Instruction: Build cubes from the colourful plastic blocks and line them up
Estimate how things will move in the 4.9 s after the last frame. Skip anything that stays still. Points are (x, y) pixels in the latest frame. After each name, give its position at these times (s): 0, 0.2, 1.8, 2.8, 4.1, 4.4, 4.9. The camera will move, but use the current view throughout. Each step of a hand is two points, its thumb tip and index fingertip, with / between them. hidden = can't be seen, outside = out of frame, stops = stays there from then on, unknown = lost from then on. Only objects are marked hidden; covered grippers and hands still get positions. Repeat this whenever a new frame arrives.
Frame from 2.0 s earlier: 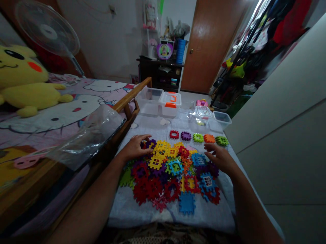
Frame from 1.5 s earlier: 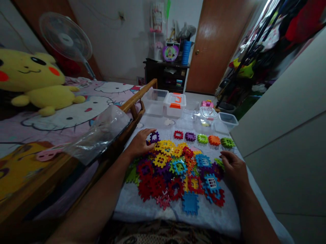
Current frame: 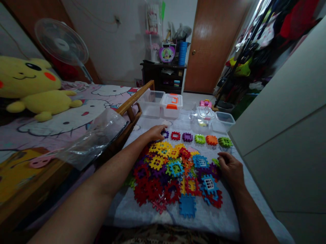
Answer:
yellow square tile: (162, 146) (162, 146) (165, 146) (153, 133) (155, 134) stops
left hand: (163, 138)/(168, 129) (161, 136)/(165, 126) (161, 149)/(162, 143) (152, 139)/(152, 130) (153, 138)/(156, 132) stops

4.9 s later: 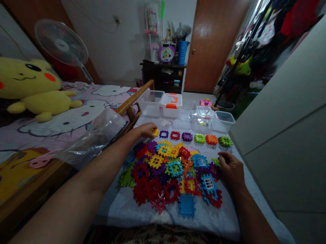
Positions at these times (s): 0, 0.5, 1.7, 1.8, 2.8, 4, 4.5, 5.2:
yellow window tile: (155, 161) (155, 161) (156, 160) (156, 160) (160, 146) (166, 148) (167, 148) (155, 132)
yellow square frame tile: (163, 148) (163, 148) (163, 148) (163, 148) (163, 148) (166, 149) (167, 149) (154, 133)
left hand: (153, 137)/(156, 132) (158, 140)/(163, 133) (148, 165)/(158, 163) (150, 165)/(158, 163) (153, 154)/(161, 142) (164, 155)/(171, 144) (164, 154)/(173, 143) (154, 136)/(158, 126)

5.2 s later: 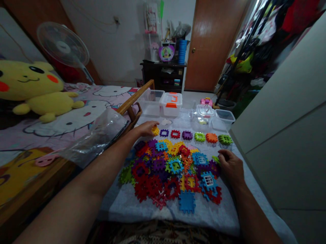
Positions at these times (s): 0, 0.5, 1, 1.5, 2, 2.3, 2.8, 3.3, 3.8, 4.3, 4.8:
light blue square frame tile: (175, 166) (175, 166) (175, 166) (175, 166) (175, 166) (175, 166) (175, 166) (177, 167) (158, 146) (163, 150) (153, 141)
light blue square tile: (161, 146) (161, 146) (161, 146) (162, 146) (156, 147) (159, 150) (162, 153) (162, 153) (162, 153) (163, 153) (153, 143)
left hand: (155, 135)/(159, 125) (152, 136)/(159, 126) (153, 135)/(159, 123) (162, 153)/(165, 143) (155, 153)/(161, 142) (159, 156)/(165, 145) (167, 160)/(168, 150) (179, 174)/(178, 161) (158, 153)/(160, 142) (163, 157)/(162, 147) (154, 147)/(154, 137)

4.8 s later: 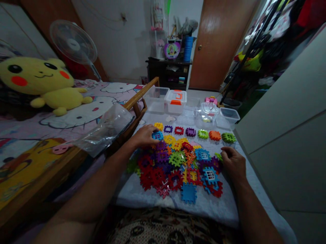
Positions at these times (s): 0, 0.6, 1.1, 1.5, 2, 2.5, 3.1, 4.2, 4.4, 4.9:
light blue square frame tile: (158, 136) (149, 126) stops
light blue square tile: (158, 138) (149, 128) (150, 128) (150, 127) (149, 127) hidden hidden hidden hidden hidden
left hand: (159, 141)/(159, 133) (147, 131)/(151, 124) (146, 130)/(151, 125) (145, 130)/(151, 125) (145, 131)/(151, 124) (159, 131)/(162, 119) (178, 153)/(187, 149) (168, 152)/(171, 146) (177, 155)/(180, 150) (201, 155)/(203, 147)
right hand: (222, 152)/(221, 150) (222, 152)/(221, 150) (222, 152)/(221, 150) (222, 152)/(221, 150) (223, 152)/(221, 150) (223, 152)/(221, 150) (222, 153)/(219, 150) (207, 152)/(203, 149) (209, 150)/(207, 148) (209, 151)/(208, 150)

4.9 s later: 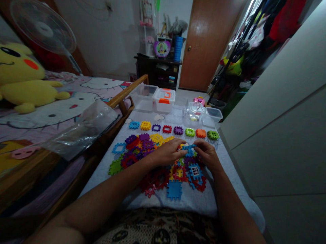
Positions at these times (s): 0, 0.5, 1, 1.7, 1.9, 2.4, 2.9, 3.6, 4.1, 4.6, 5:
light blue tile with white window: (190, 148) (186, 149) (172, 145) (170, 146) (169, 147) (177, 143) (184, 146) (181, 146) (132, 122) stops
left hand: (186, 152)/(189, 145) (184, 156)/(187, 149) (166, 150)/(172, 140) (165, 150)/(168, 145) (165, 152)/(171, 145) (177, 149)/(179, 137) (184, 152)/(185, 142) (181, 153)/(184, 139) (134, 129)/(134, 116) (131, 129)/(138, 119) (130, 129)/(138, 122)
right hand: (194, 148)/(194, 147) (192, 149)/(189, 144) (189, 151)/(188, 147) (192, 149)/(192, 145) (195, 146)/(195, 145) (192, 148)/(191, 145) (190, 150)/(191, 146) (189, 152)/(190, 147) (194, 147)/(195, 145) stops

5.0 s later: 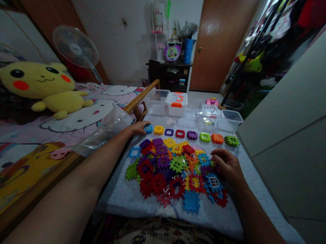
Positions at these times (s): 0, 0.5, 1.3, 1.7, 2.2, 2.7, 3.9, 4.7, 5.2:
dark purple toothed tile: (146, 144) (146, 144) (145, 142) (153, 146) (145, 156) (143, 163) (146, 159) (160, 159) (164, 160)
left hand: (144, 134)/(151, 126) (144, 134)/(150, 122) (146, 148)/(148, 138) (155, 153)/(160, 142) (145, 171)/(154, 151) (143, 171)/(150, 160) (142, 166)/(153, 151) (160, 168)/(166, 152) (164, 169)/(168, 156)

